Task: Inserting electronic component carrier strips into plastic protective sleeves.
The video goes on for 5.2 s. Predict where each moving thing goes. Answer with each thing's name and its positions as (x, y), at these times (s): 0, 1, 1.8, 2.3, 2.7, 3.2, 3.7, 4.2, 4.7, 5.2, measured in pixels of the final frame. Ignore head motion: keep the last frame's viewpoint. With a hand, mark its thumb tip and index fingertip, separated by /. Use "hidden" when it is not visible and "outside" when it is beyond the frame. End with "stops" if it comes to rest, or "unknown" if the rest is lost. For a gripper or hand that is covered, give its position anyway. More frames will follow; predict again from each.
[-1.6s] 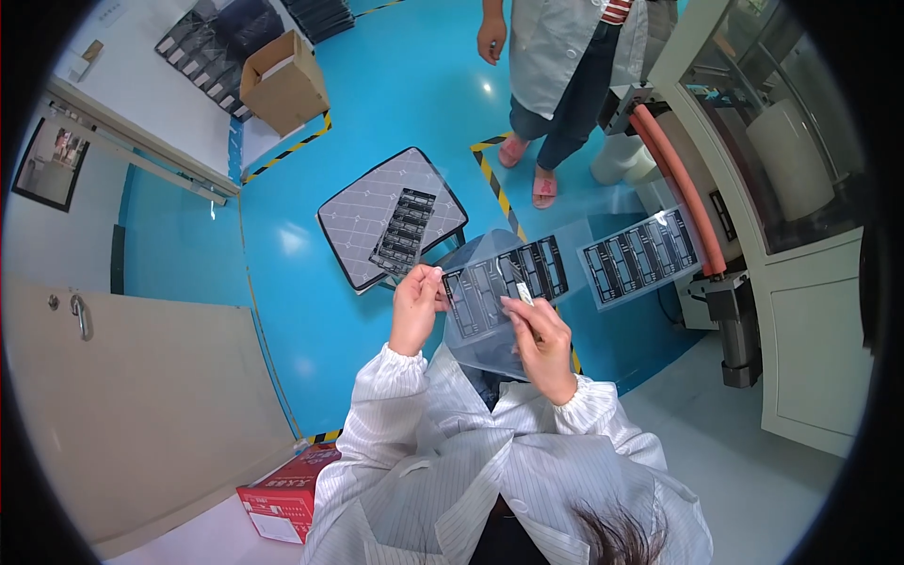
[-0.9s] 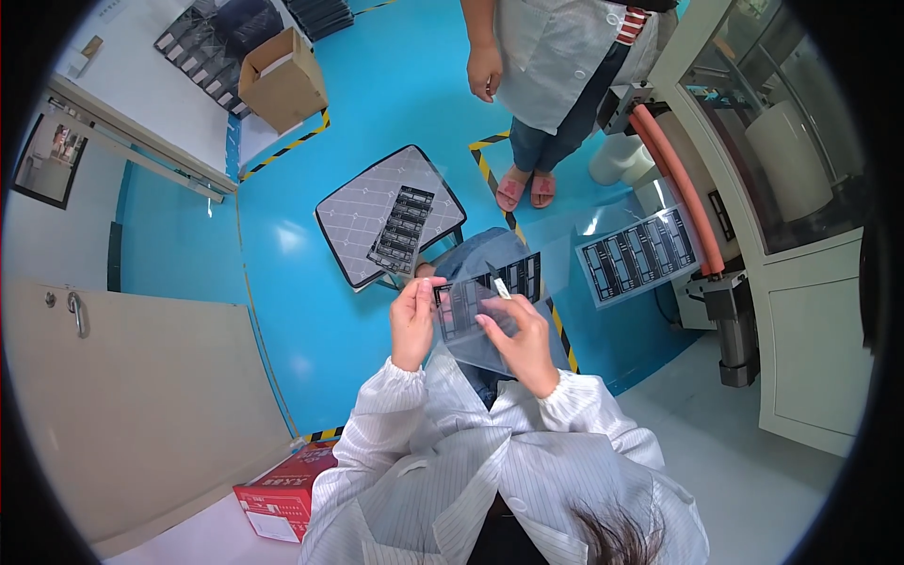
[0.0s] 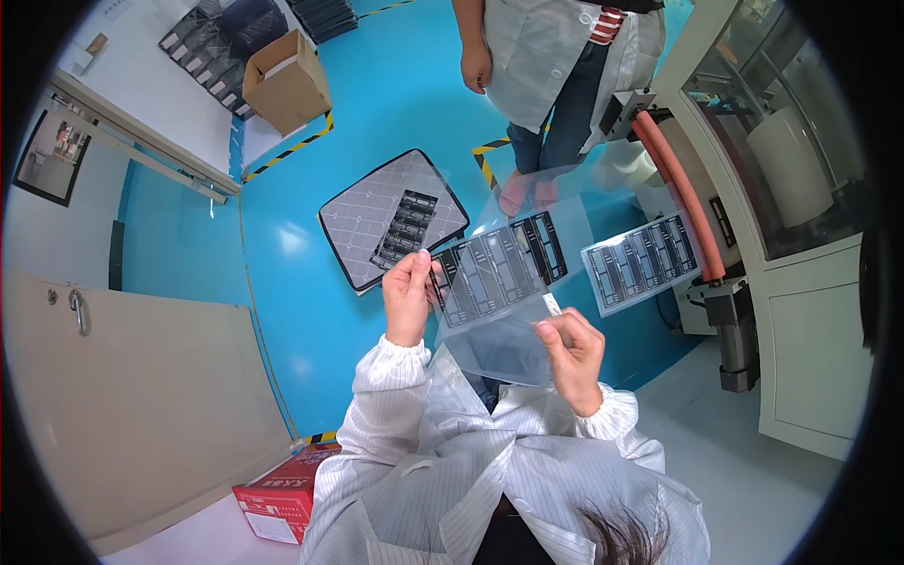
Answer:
small white-handled knife: (551, 304) (629, 272) (660, 281) (676, 286) (681, 294) (670, 291) (685, 305) (694, 310) (687, 305) (686, 303)
black patterned carrier sheet: (497, 268) (508, 205) (508, 173) outside stops
clear plastic film: (506, 332) (554, 297) (588, 245) (586, 114) stops
left hand: (421, 250)/(437, 272) (428, 160)/(439, 188) (392, 159)/(421, 175) (526, 279)/(527, 287) (546, 301)/(541, 303) (541, 303)/(536, 306) (537, 304)/(535, 307) (587, 266)/(593, 249) (600, 265)/(609, 268) (574, 251)/(603, 266)
right hand: (538, 325)/(540, 331) (616, 288)/(611, 293) (643, 295)/(638, 281) (661, 299)/(656, 282) (664, 311)/(659, 291) (654, 309)/(648, 290) (668, 320)/(675, 297) (685, 319)/(702, 300) (680, 315)/(685, 300) (680, 310)/(684, 295)

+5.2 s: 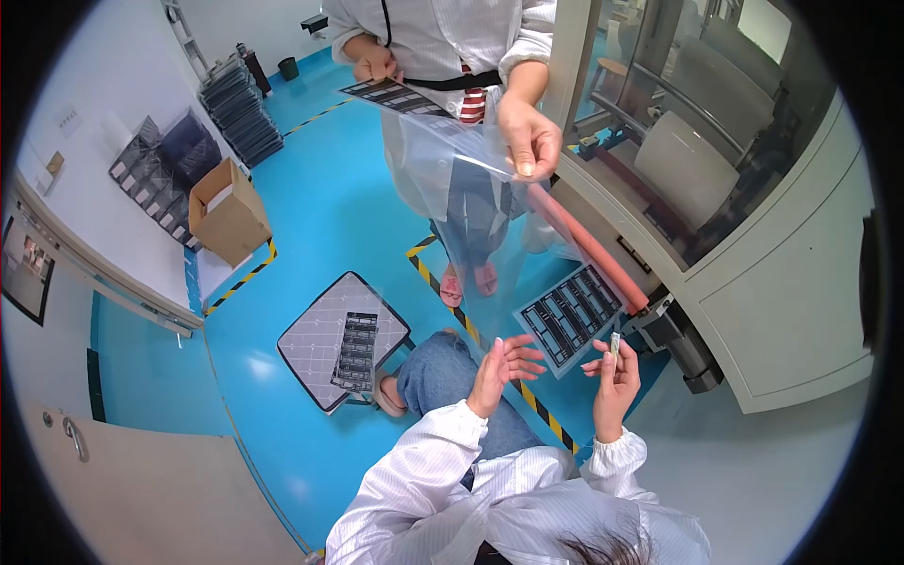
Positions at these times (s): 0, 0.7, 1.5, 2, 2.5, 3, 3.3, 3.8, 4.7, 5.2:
small white-handled knife: (614, 345) (615, 345) (617, 345) (619, 345) (620, 346) (645, 357) (643, 358) (623, 351) (614, 351) (621, 356)
clear plastic film: (480, 212) (480, 212) (480, 212) (480, 212) (480, 212) (480, 212) (558, 253) (489, 280) hidden hidden
black patterned carrier sheet: (356, 352) (356, 352) (356, 352) (356, 352) (356, 352) (356, 352) (356, 352) (356, 352) (358, 348) (345, 318)
left hand: (496, 338)/(529, 340) (513, 342)/(534, 340) (507, 347)/(534, 350) (508, 346)/(536, 349) (515, 344)/(539, 344) (476, 245)/(497, 239) (511, 235)/(509, 240) (460, 296)/(469, 296) (359, 377)/(363, 379) (347, 335)/(339, 332)

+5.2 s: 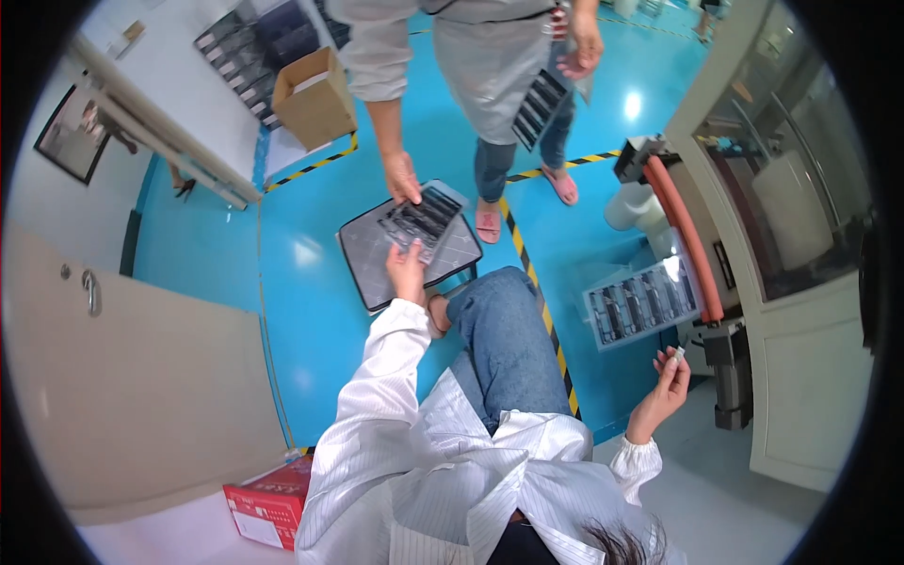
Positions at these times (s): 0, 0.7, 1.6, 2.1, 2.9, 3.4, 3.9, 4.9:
small white-handled knife: (679, 355) (672, 359) hidden hidden hidden hidden hidden (637, 361)
black patterned carrier sheet: (421, 222) (506, 119) hidden hidden hidden hidden hidden hidden
left hand: (417, 240)/(409, 234) (454, 201)/(455, 193) unknown

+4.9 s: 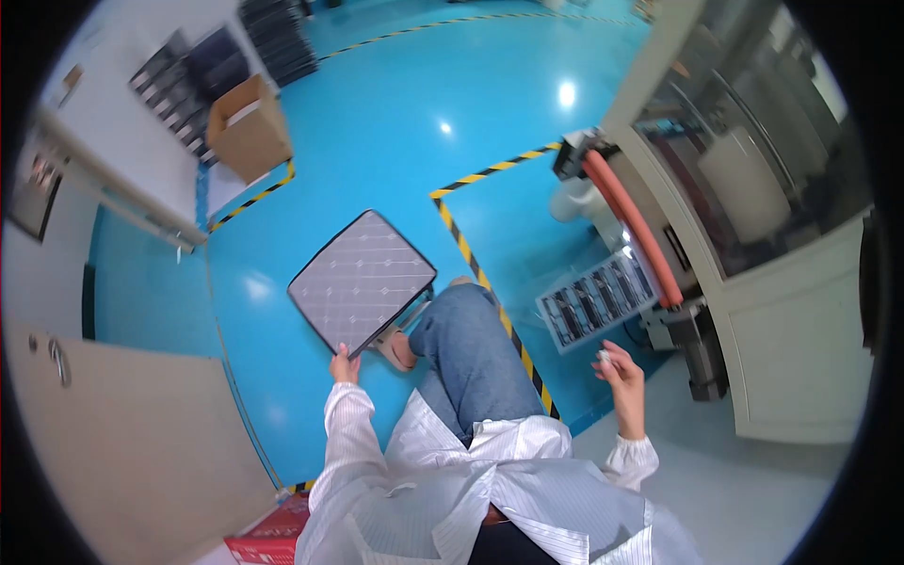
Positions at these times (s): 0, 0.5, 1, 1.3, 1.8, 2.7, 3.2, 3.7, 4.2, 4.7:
small white-handled knife: (605, 356) (589, 348) (595, 349) (604, 347) (586, 278) (628, 273) (592, 279) (592, 335) (599, 356) (600, 359)
gray padded stool: (362, 282) (351, 312) (378, 297) stops
black patterned carrier sheet: (597, 299) (597, 299) (597, 299) (575, 309) (559, 315) (536, 335) (515, 347) (492, 362) (359, 300) (399, 301)
left hand: (342, 343)/(339, 347) (343, 374)/(333, 373) (550, 267)/(556, 241) (575, 284)/(586, 251) (557, 298)/(575, 258) (531, 313)/(538, 288) (511, 322)/(516, 319) (486, 334)/(491, 330) (343, 280)/(341, 273) (543, 298)/(552, 274)
right hand: (605, 361)/(601, 355) (594, 355)/(591, 347) (597, 355)/(592, 347) (607, 355)/(603, 344) (605, 294)/(599, 277) (633, 283)/(634, 274) (599, 294)/(599, 286) (599, 346)/(601, 344) (603, 360)/(602, 356) (602, 360)/(600, 357)

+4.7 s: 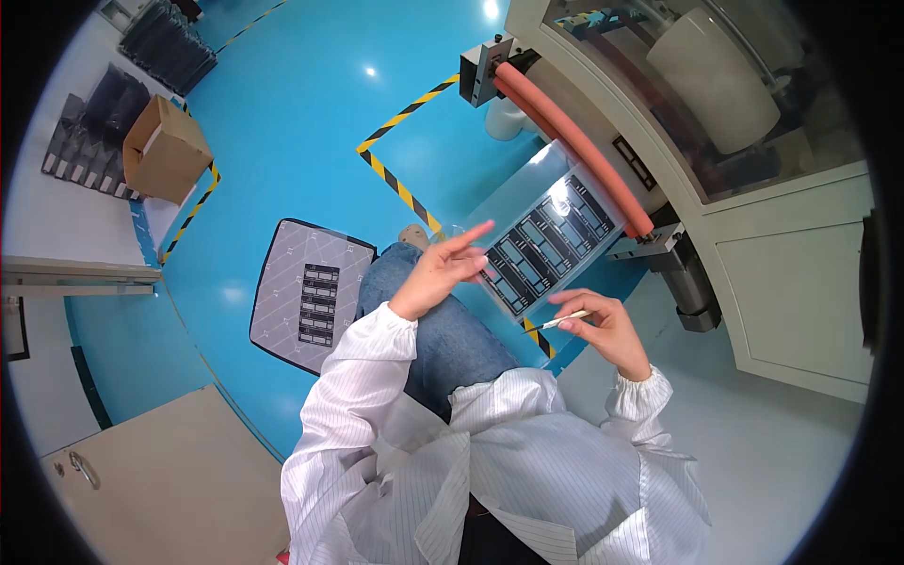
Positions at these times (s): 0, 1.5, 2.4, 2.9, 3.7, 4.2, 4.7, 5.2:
small white-handled knife: (561, 321) (566, 188) (556, 211) (536, 230) (570, 304) (564, 306) (491, 262) (485, 259)
black patterned carrier sheet: (545, 244) (491, 295) (462, 324) (448, 340) (311, 308) stops
black patterned carrier sheet: hidden hidden (589, 212) (589, 212) (589, 212) (589, 212) (532, 265) (510, 282)
left hand: (478, 259)/(485, 225) (435, 331)/(418, 261) (458, 285)/(457, 291) (443, 306)/(443, 307) (288, 297)/(279, 291) (472, 245)/(478, 215) (473, 282)/(469, 236) (455, 301)/(447, 251)
right hand: (564, 322)/(561, 318) (592, 206)/(574, 186) (566, 226)/(562, 208) (552, 251)/(542, 232) (577, 309)/(574, 305) (567, 313)/(562, 306) (520, 266)/(509, 252) (517, 267)/(498, 248)

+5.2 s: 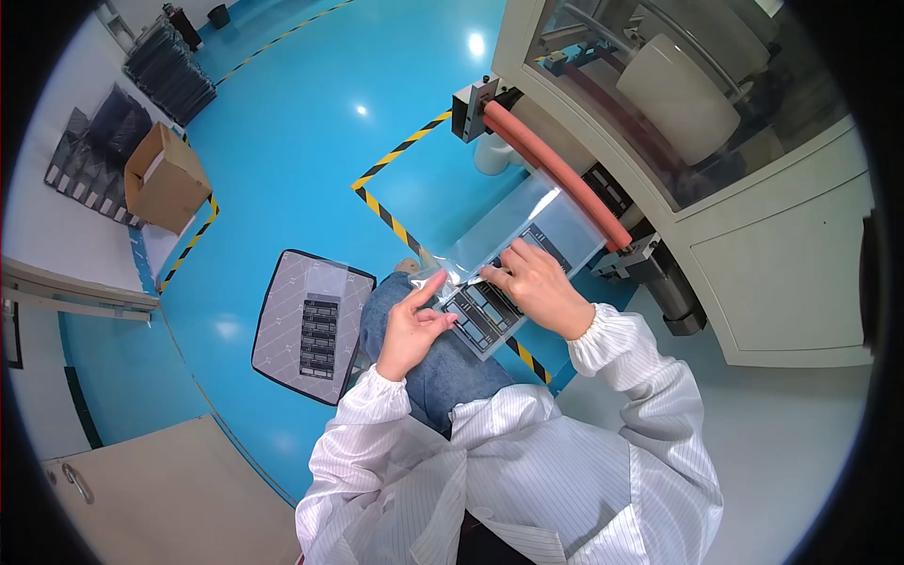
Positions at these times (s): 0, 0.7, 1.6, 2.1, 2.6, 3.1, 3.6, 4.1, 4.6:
small white-handled knife: (477, 278) (561, 203) (545, 242) (590, 329) (560, 320) (541, 308) (539, 323) (487, 291) (453, 298)
black patterned carrier sheet: (501, 290) (487, 306) (470, 336) (337, 323) (323, 331) (318, 334) stops
black patterned carrier sheet: hidden hidden (566, 237) (566, 237) (566, 237) (566, 237) (566, 237) (566, 237) (495, 297)
left hand: (452, 320)/(443, 275) (426, 342)/(410, 288) (443, 314)/(439, 322) (311, 321)/(315, 320) (316, 315)/(294, 297) (335, 363)/(291, 357) (402, 293)/(394, 269) (459, 308)/(450, 272) (441, 326)/(431, 288)
right hand: (507, 285)/(489, 268) (585, 216)/(574, 198) (558, 261)/(552, 246) (595, 331)/(594, 334) (565, 324)/(562, 322) (549, 313)/(543, 313) (547, 328)/(540, 328) (512, 296)/(501, 284) (487, 307)/(467, 289)

